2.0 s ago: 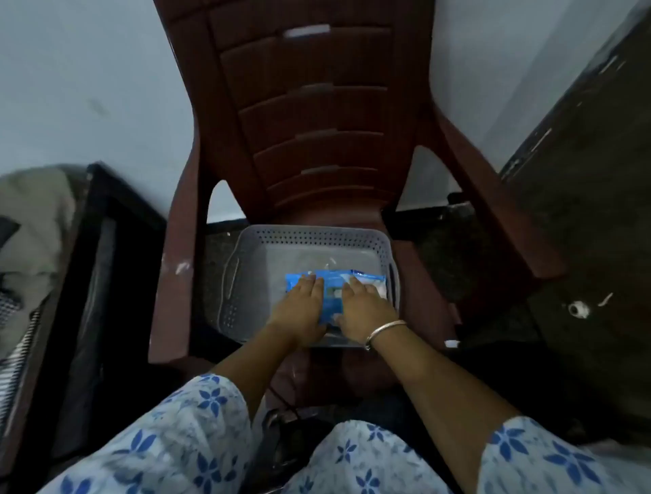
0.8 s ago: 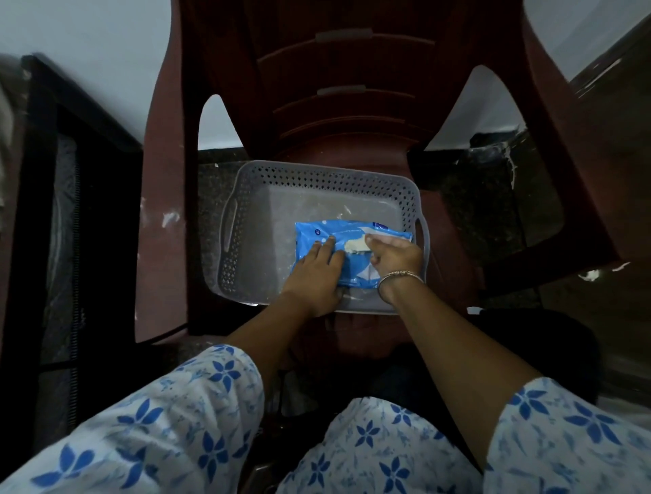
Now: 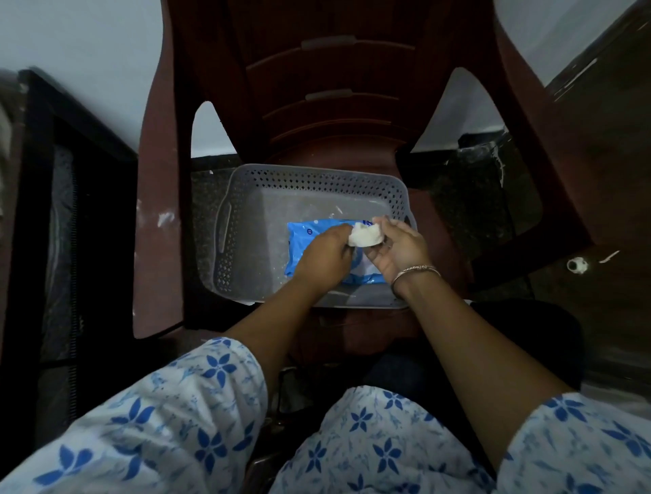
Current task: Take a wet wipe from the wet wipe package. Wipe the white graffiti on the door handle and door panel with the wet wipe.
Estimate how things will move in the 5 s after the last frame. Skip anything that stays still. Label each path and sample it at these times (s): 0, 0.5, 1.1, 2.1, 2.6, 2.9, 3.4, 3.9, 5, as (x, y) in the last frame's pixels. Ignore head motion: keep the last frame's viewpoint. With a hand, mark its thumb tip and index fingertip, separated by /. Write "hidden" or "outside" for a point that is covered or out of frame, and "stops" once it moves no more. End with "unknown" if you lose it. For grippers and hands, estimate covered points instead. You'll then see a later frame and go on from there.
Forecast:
white wet wipe: (365, 235) (409, 213) outside hidden hidden hidden hidden hidden hidden
left hand: (348, 243)/(354, 232) (389, 223)/(385, 201) outside unknown
right hand: (378, 221)/(373, 221) (421, 210)/(417, 210) outside unknown

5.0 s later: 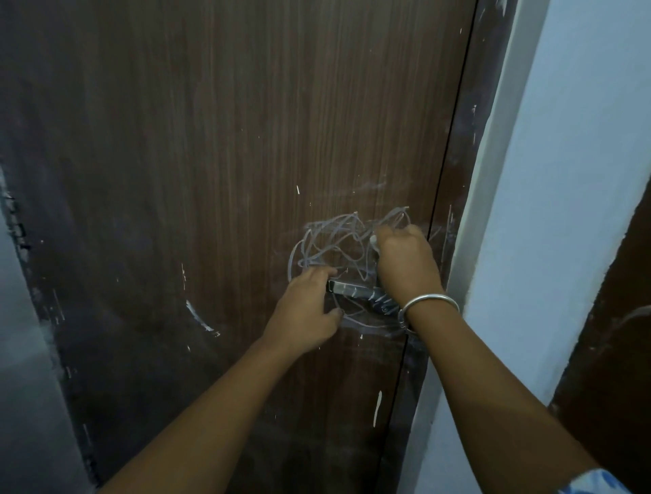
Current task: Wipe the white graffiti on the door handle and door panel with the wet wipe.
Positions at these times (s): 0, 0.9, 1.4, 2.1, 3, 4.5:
white wet wipe: (374, 241) (410, 248) (411, 252) (400, 309) (371, 320) (369, 308)
left hand: (343, 308)/(336, 265) (343, 326)/(340, 261) (339, 327)/(337, 263) (336, 332)/(339, 266) (328, 334)/(336, 268) (365, 309)/(364, 308)
right hand: (390, 246)/(380, 238) (416, 251)/(406, 248) (421, 250)/(421, 247) (412, 304)/(403, 299) (376, 321)/(378, 316) (384, 321)/(390, 311)

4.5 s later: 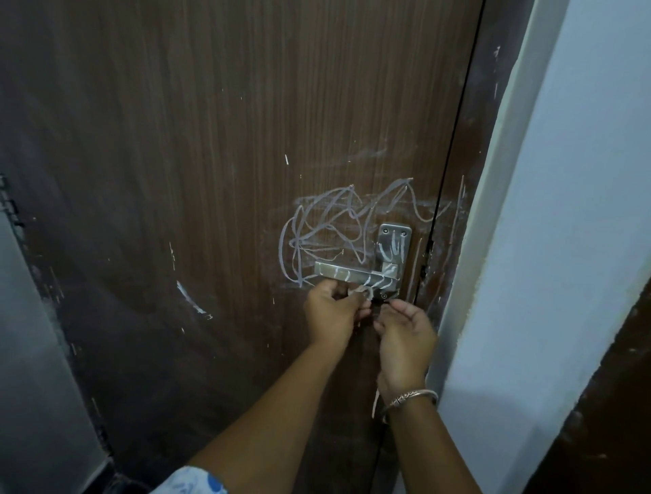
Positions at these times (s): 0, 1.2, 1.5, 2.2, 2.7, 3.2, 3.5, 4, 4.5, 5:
white wet wipe: (366, 293) (363, 293) (367, 261) (370, 249) (384, 217) (393, 229) (390, 235) (403, 235) (388, 240) (386, 258)
left hand: (363, 295)/(360, 294) (300, 237)/(362, 280) (317, 199)/(364, 269) (350, 188)/(369, 237) (342, 155)/(385, 215) (320, 193)/(348, 232) (319, 218)/(343, 247) (318, 233)/(337, 248) (328, 239)/(337, 245) (313, 248)/(323, 253)
right hand: (383, 309)/(390, 298) (406, 283)/(420, 271) (400, 283)/(416, 267) (395, 282)/(414, 263) (382, 236)/(404, 190) (396, 242)/(396, 226) (394, 258)/(394, 244) (405, 253)/(408, 241) (404, 257)/(387, 244) (399, 255)/(387, 247)

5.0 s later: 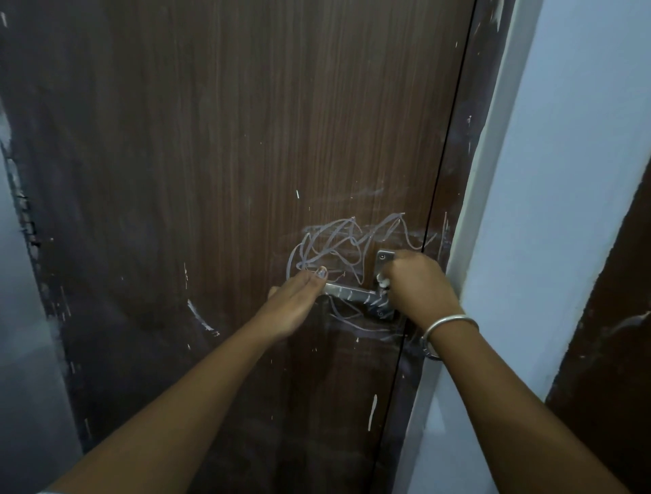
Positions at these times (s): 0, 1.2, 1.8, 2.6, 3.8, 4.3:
white wet wipe: (382, 280) (403, 296) (392, 283) (400, 294) (376, 312) (385, 313)
left hand: (322, 271)/(328, 275) (330, 281)/(330, 289) (320, 279)/(325, 292) (309, 280)/(308, 282) (294, 305)/(294, 303) (314, 320)/(302, 304)
right hand: (394, 278)/(384, 271) (408, 306)/(394, 289) (409, 278)/(401, 272) (406, 300)/(400, 287) (364, 306)/(373, 310) (377, 310)/(380, 315)

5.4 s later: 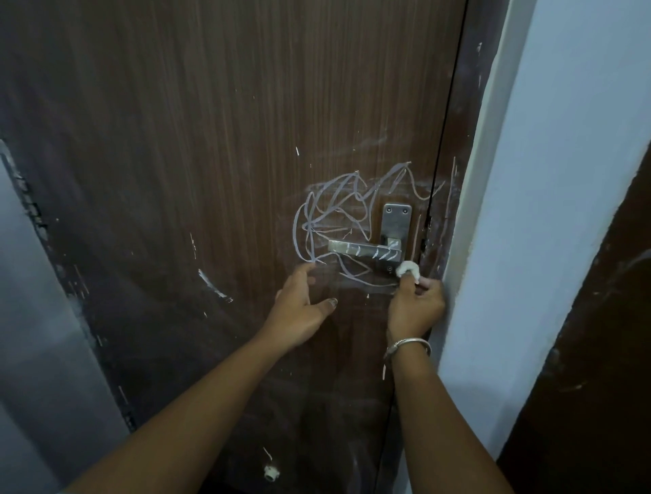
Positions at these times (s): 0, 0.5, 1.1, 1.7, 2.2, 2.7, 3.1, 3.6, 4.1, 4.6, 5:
white wet wipe: (408, 270) (408, 268) (388, 236) (392, 237) (393, 241) (343, 240) (327, 236) (327, 247) (326, 258) (326, 269) (334, 263)
left hand: (334, 298)/(316, 261) (341, 299)/(320, 261) (337, 297)/(316, 261) (347, 299)/(324, 260) (342, 298)/(322, 261) (344, 286)/(327, 245) (333, 284)/(312, 246) (312, 284)/(291, 243) (295, 289)/(275, 248) (298, 281)/(299, 234) (314, 276)/(328, 225)
right hand: (410, 272)/(412, 277) (403, 267)/(407, 267) (404, 234)/(387, 230) (408, 236)/(389, 231) (411, 245)/(392, 236) (355, 238)/(349, 236) (339, 236)/(333, 239) (327, 232)/(327, 237) (301, 261)/(311, 265) (325, 272)/(321, 267) (334, 260)/(329, 258)

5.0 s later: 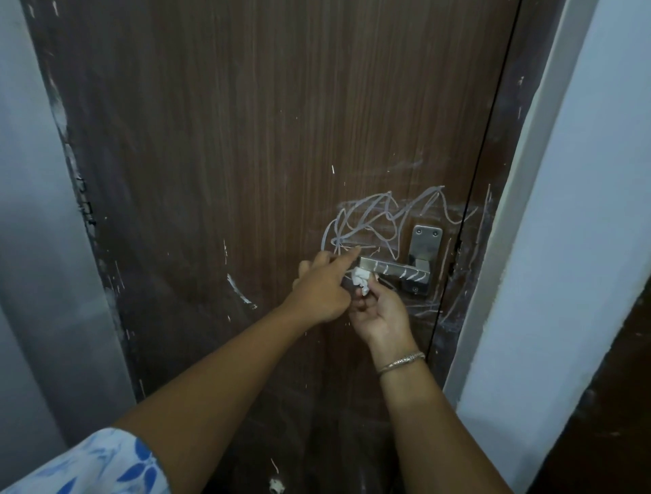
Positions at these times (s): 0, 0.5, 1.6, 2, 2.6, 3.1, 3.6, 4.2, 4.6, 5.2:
white wet wipe: (360, 279) (375, 282) (413, 290) (418, 287) (433, 292) (427, 286) (416, 278) (409, 277) (393, 274) (387, 274)
right hand: (361, 276)/(356, 274) (372, 280)/(372, 278) (409, 290)/(409, 287) (411, 289)/(419, 282) (438, 292)/(440, 287) (425, 288)/(430, 280) (413, 282)/(419, 274) (407, 282)/(413, 277) (393, 277)/(395, 271) (387, 280)/(389, 276)

